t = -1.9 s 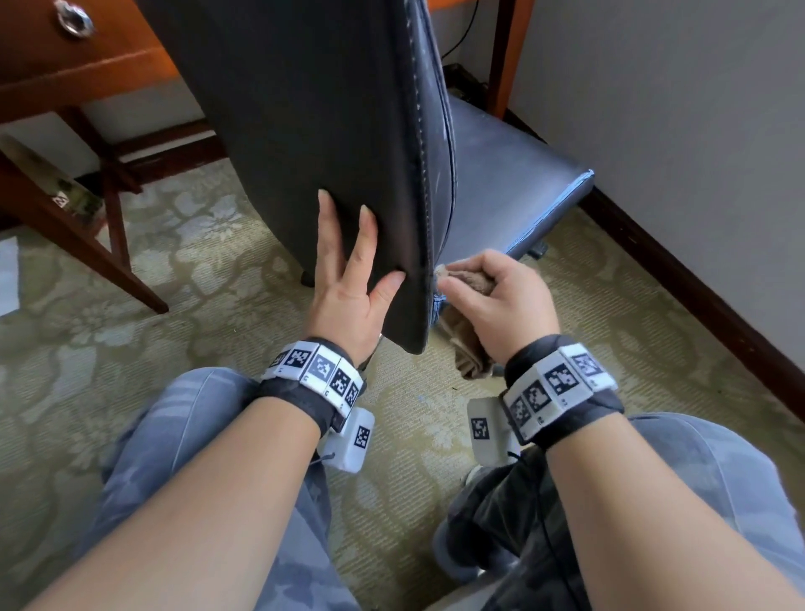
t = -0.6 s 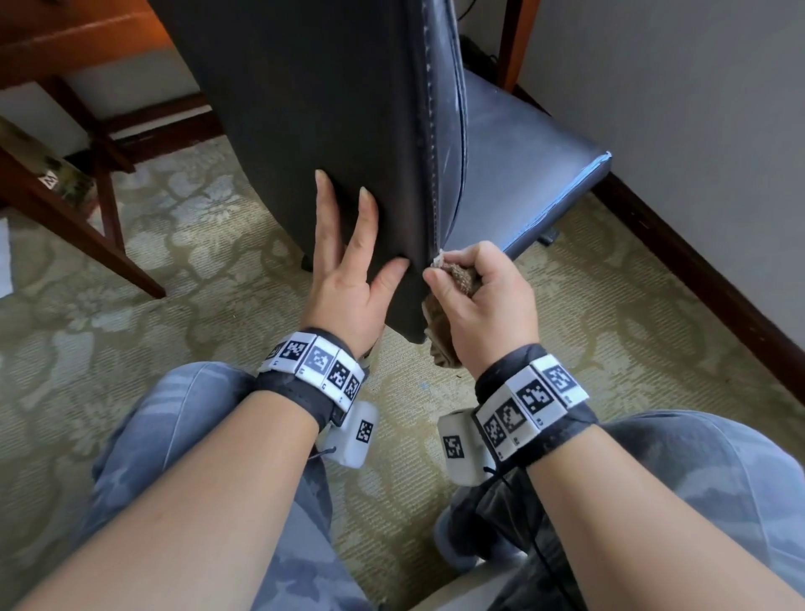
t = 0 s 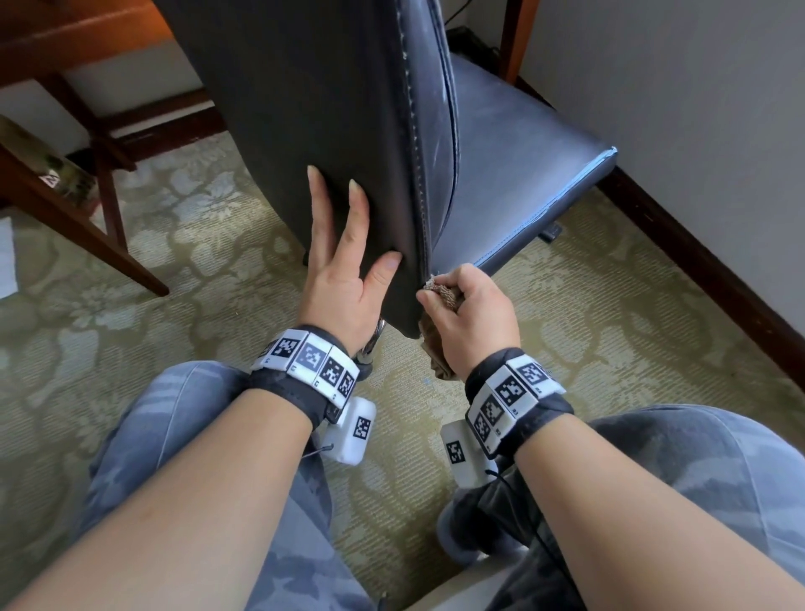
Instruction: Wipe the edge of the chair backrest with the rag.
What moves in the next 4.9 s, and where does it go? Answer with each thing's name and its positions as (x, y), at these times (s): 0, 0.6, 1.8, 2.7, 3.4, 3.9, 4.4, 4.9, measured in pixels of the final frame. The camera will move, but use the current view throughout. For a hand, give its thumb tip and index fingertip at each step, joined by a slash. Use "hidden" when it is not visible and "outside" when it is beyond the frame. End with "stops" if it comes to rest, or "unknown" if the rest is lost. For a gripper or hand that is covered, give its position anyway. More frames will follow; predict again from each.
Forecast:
brown rag: (436, 330) (425, 335) (422, 360) (417, 374) (426, 363) (395, 373) (413, 369) (403, 372)
black leather swivel chair: (415, 145) (406, 148) (410, 158) (418, 160) (413, 161) (415, 171) (411, 164) (411, 164)
left hand: (389, 255)/(351, 182) (377, 253)/(334, 180) (357, 218)/(314, 206) (360, 218)/(340, 233) (347, 216)/(336, 234) (347, 219)/(335, 230) (340, 218)/(333, 231) (338, 216)/(330, 231)
right hand: (424, 290)/(438, 292) (412, 289)/(421, 289) (411, 310)/(421, 313) (410, 313)/(414, 330) (416, 314)/(419, 325) (398, 332)/(394, 348) (404, 331)/(404, 346) (395, 333)/(395, 337)

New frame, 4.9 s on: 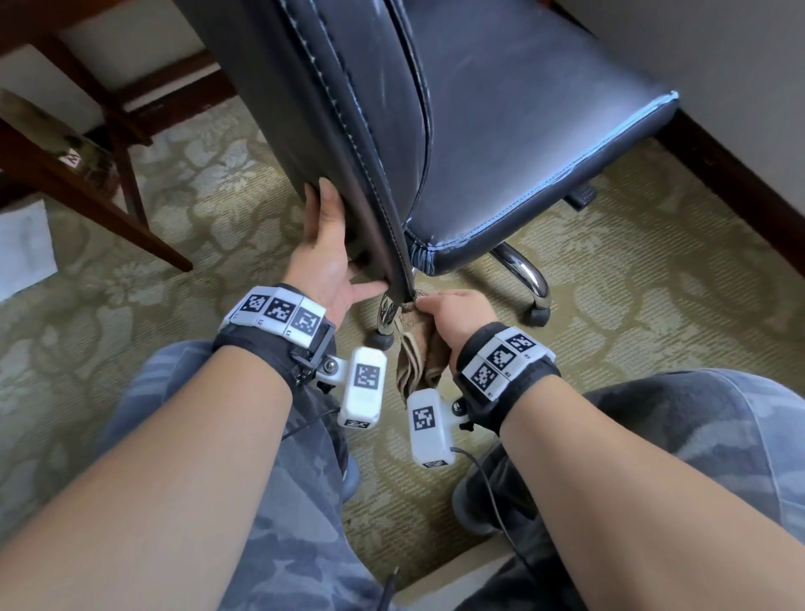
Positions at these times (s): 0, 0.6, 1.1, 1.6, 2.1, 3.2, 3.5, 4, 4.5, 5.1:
brown rag: (419, 346) (417, 347) (433, 344) (429, 307) (421, 330) (372, 314) (357, 313) (355, 284) (371, 279) (361, 335)
black leather swivel chair: (418, 108) (412, 109) (408, 103) (405, 100) (409, 101) (365, 117) (359, 115) (351, 114) (355, 103) (375, 115)
left hand: (332, 176)/(333, 195) (332, 174)/(331, 194) (335, 177)/(332, 195) (331, 172)/(337, 198) (329, 171)/(330, 200) (275, 263)/(246, 202) (314, 281)/(280, 188) (271, 240)/(215, 153) (206, 185)/(226, 156) (235, 191)/(256, 175)
right hand: (409, 305)/(410, 309) (409, 293)/(407, 308) (428, 292)/(420, 305) (417, 248)/(405, 261) (405, 270)/(400, 287) (360, 260)/(356, 267) (340, 256)/(344, 275) (342, 224)/(334, 222) (358, 219)/(354, 209) (360, 295)/(357, 292)

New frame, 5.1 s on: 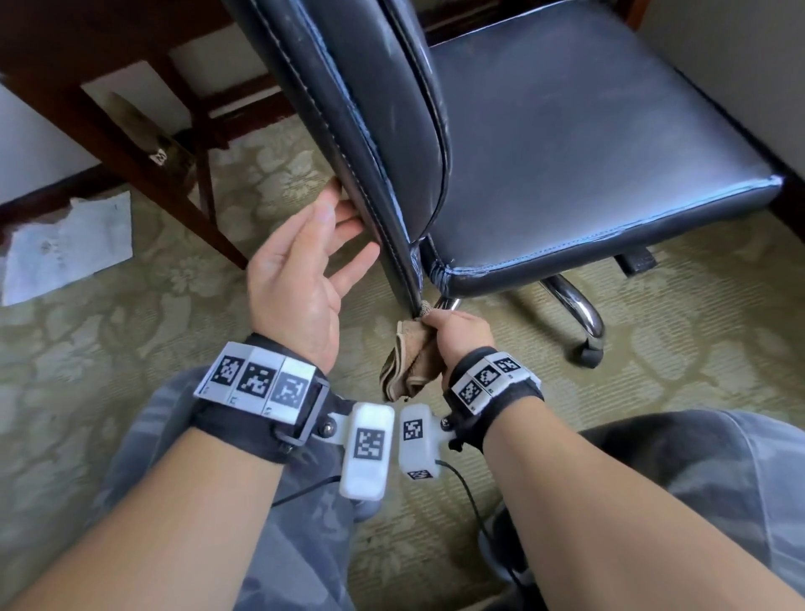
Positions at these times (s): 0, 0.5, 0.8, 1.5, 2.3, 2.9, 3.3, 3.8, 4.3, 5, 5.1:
brown rag: (413, 355) (416, 322) (419, 250) outside (284, 22) outside (266, 14) (291, 8) (253, 45) (328, 28) (307, 53)
black leather swivel chair: (468, 145) (457, 114) (443, 23) outside outside outside outside outside outside outside outside
left hand: (324, 209)/(344, 194) (278, 153)/(294, 130) outside unknown
right hand: (417, 315)/(414, 312) (413, 265)/(396, 262) (414, 147)/(405, 135) outside outside outside outside outside outside outside outside

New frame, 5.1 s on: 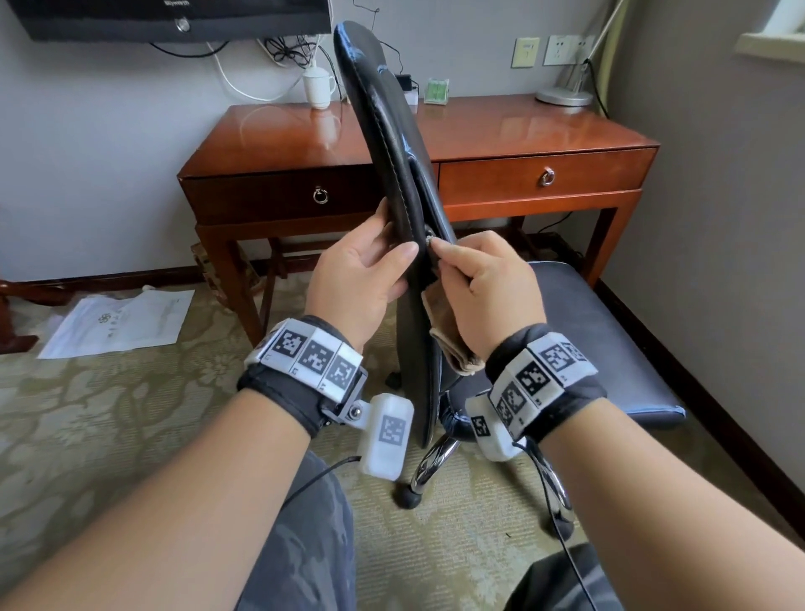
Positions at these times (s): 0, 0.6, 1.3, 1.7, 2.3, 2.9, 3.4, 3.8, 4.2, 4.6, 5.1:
brown rag: (445, 321) (442, 351) (442, 360) (466, 370) (442, 375) (463, 376) (439, 400) (444, 391) (438, 409) (464, 411) (441, 427)
black leather swivel chair: (458, 300) (458, 298) (463, 299) (463, 302) (464, 305) (467, 315) (465, 317) (467, 321) (466, 321) (472, 326) (471, 326)
left hand: (409, 250)/(400, 202) (404, 250)/(398, 212) (412, 282)/(414, 253) (412, 280)/(413, 253) (417, 302)/(418, 278) (417, 332)/(410, 312) (412, 334)/(409, 314) (414, 332)/(408, 313) (411, 337)/(407, 316) (422, 352)/(410, 318) (417, 351)/(410, 322)
right hand: (446, 255)/(432, 240) (438, 294)/(427, 281) (444, 304)/(431, 285) (463, 315)/(449, 300) (441, 320)/(430, 308) (472, 329)/(464, 312) (440, 350)/(431, 342) (453, 345)/(445, 332) (440, 359)/(431, 354) (470, 368)/(460, 352) (440, 381)/(429, 370)

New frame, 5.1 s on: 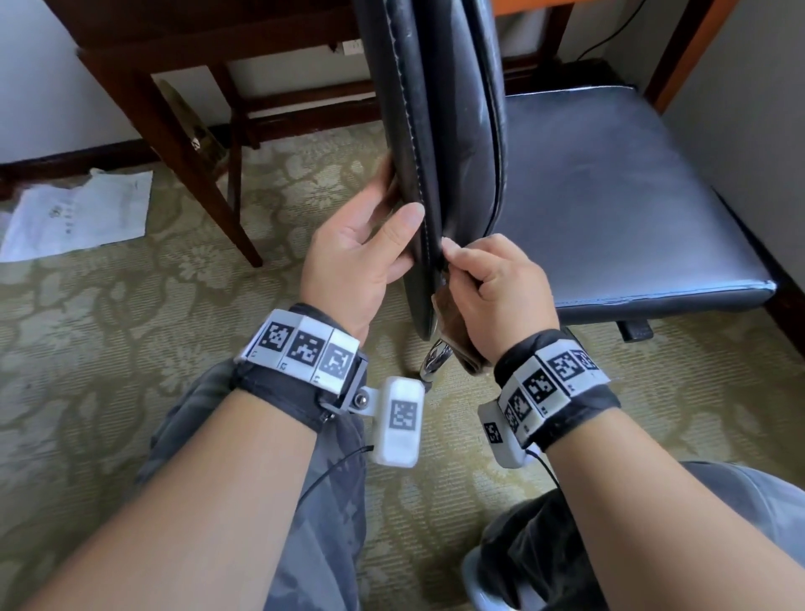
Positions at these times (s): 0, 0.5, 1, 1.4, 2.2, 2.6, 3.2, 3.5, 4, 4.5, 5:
brown rag: (454, 325) (476, 315) (452, 335) (476, 323) (464, 347) (452, 331) (495, 350) (496, 362) (465, 361) (471, 354) (469, 348)
black leather swivel chair: (506, 164) (518, 166) (518, 172) (523, 172) (524, 176) (521, 178) (516, 182) (518, 179) (519, 189) stops
left hand: (415, 214)/(401, 168) (408, 226)/(403, 192) (419, 233)/(404, 189) (422, 229)/(403, 186) (417, 230)/(409, 204) (414, 231)/(409, 207) (412, 240)/(412, 233) (391, 238)/(411, 266) (411, 238)/(405, 261) (419, 234)/(429, 259) (405, 233)/(440, 255)
right hand: (451, 260)/(435, 246) (486, 248)/(470, 227) (450, 274)/(436, 255) (491, 261)/(481, 244) (461, 293)/(444, 278) (459, 274)/(444, 254) (496, 288)/(484, 277) (496, 309)/(487, 303) (460, 314)/(449, 303) (469, 305)/(460, 294) (468, 301)/(459, 290)

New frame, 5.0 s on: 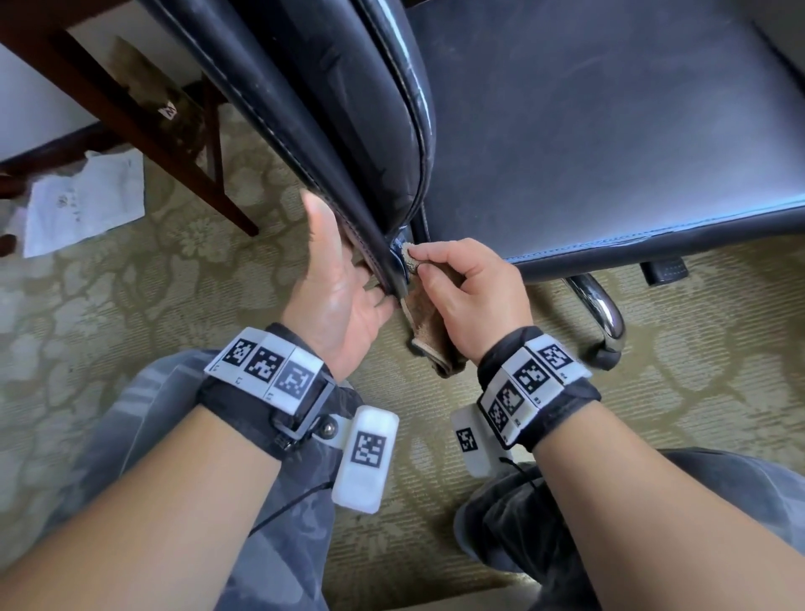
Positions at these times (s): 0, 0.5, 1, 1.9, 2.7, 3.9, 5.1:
brown rag: (430, 320) (417, 326) (412, 304) (426, 346) (413, 335) (415, 332) (417, 324)
black leather swivel chair: (470, 111) (464, 113) (464, 121) (465, 124) (464, 131) (465, 124) (462, 118)
left hand: (305, 192)/(387, 209) (304, 200)/(379, 215) (309, 194)/(391, 208) (333, 210)/(377, 229) (344, 207)/(379, 231) (348, 221)/(382, 226) (353, 218)/(391, 236)
right hand: (425, 263)/(413, 251) (408, 273)/(397, 266) (405, 254)/(421, 243) (426, 294)/(437, 288) (416, 300)/(425, 288) (419, 292)/(437, 284) (421, 285)/(427, 265)

